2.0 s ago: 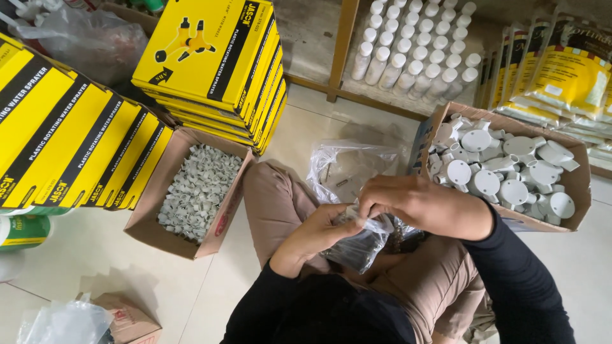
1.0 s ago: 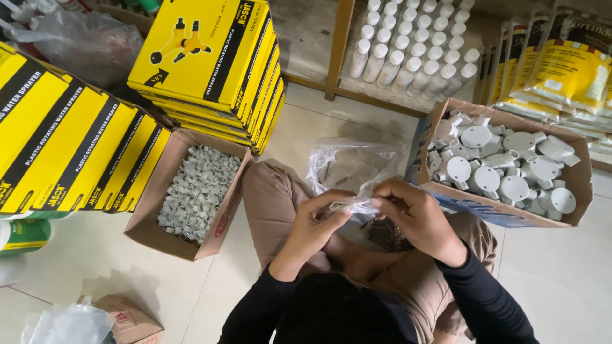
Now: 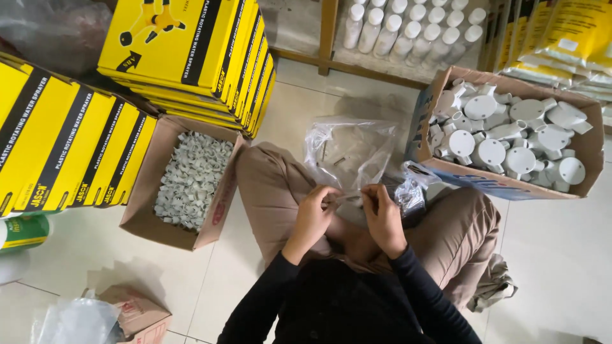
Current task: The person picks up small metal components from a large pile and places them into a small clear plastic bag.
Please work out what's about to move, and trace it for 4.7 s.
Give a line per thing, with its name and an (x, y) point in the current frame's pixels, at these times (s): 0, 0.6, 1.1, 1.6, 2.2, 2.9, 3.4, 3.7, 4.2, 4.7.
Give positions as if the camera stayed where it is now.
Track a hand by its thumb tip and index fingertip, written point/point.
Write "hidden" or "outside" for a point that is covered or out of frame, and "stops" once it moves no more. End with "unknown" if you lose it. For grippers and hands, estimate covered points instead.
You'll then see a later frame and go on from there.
small clear plastic bag of metal parts: (349, 204) (351, 207) (349, 220) (350, 210) (351, 208) (354, 212) (355, 213) (356, 212) (356, 204) (351, 204)
small bunch of metal pins: hidden hidden hidden hidden hidden hidden (347, 168) (349, 165) (368, 176) (354, 195)
left hand: (336, 204)/(341, 194) (338, 209)/(344, 194) (340, 216)/(343, 207) (339, 208)/(348, 195) (338, 205)/(347, 194) (341, 207)/(351, 196) (343, 207)/(353, 196) (343, 206)/(350, 193) (340, 203)/(346, 199) (342, 209)/(355, 193)
right hand: (365, 198)/(366, 191) (364, 208)/(365, 203) (310, 162)/(315, 160) (321, 155)/(321, 160) (319, 153)/(323, 156) (329, 147)/(331, 141) (339, 157)/(340, 153) (351, 165)/(349, 160) (365, 176)/(364, 172) (359, 199)/(355, 186)

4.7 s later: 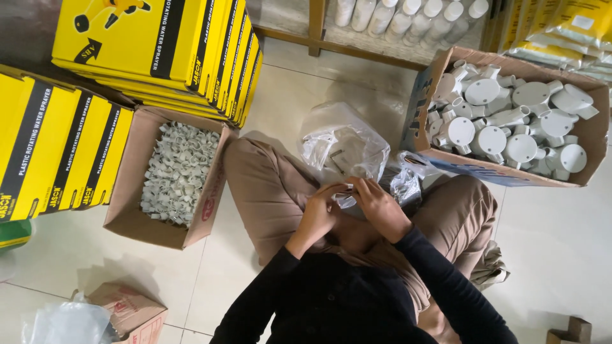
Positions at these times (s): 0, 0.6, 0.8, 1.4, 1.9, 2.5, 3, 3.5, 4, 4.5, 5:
small bunch of metal pins: hidden hidden hidden hidden hidden hidden (370, 191) (361, 191) (347, 199) hidden hidden
right hand: (354, 194)/(349, 181) (353, 186)/(348, 172) (357, 168)/(355, 160) (333, 164)/(341, 157) (340, 148)/(339, 154) (340, 148)/(347, 134) (379, 191)/(380, 188) (362, 198)/(361, 196) (344, 202)/(346, 195) (349, 196)/(347, 199) (346, 206)/(349, 204)

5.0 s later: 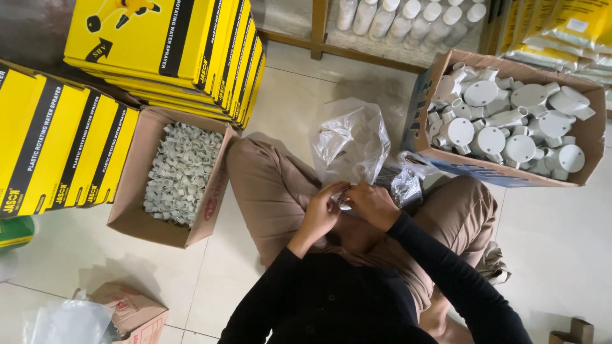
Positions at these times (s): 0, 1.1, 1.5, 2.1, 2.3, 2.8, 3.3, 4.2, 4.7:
small clear plastic bag of metal parts: (342, 200) (345, 199) (346, 201) (347, 198) (347, 201) (352, 190) (350, 187) (347, 186) (338, 195)
small bunch of metal pins: hidden hidden hidden hidden hidden hidden hidden (344, 157) (342, 188)
right hand: (347, 203)/(351, 201) (349, 209)/(354, 215) (367, 208)/(350, 199) (363, 206)/(359, 203) (360, 206)/(357, 205) (306, 136)/(300, 137) (313, 141)/(314, 142) (350, 153)/(344, 149) (346, 190)/(345, 193)

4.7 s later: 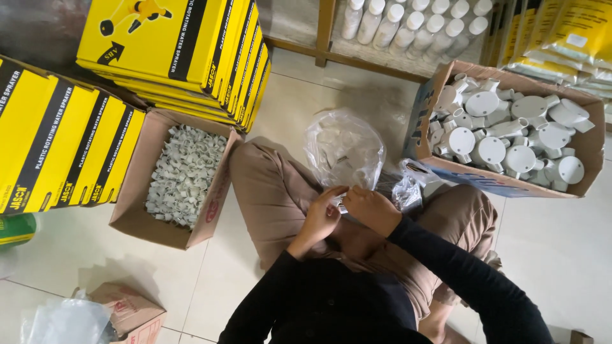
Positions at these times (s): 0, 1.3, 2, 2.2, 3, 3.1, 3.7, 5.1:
small clear plastic bag of metal parts: (340, 204) (351, 195) (346, 201) (347, 203) (366, 201) (370, 201) (417, 194) (374, 180)
large clear plastic bag: (344, 150) (344, 150) (344, 150) (344, 150) (344, 150) (344, 150) (344, 150) (328, 141)
left hand: (337, 211)/(348, 190) (341, 205)/(354, 183) (337, 209)/(350, 188) (337, 209)/(351, 186) (362, 199)/(362, 198) (366, 200)/(366, 200) (419, 197)/(413, 197) (283, 158)/(279, 139)
right hand: (348, 198)/(347, 202) (327, 155)/(328, 149) (352, 207)/(354, 201) (357, 210)/(357, 207) (361, 210)/(374, 204) (366, 211)/(379, 206) (430, 185)/(436, 174) (385, 136)/(399, 122)

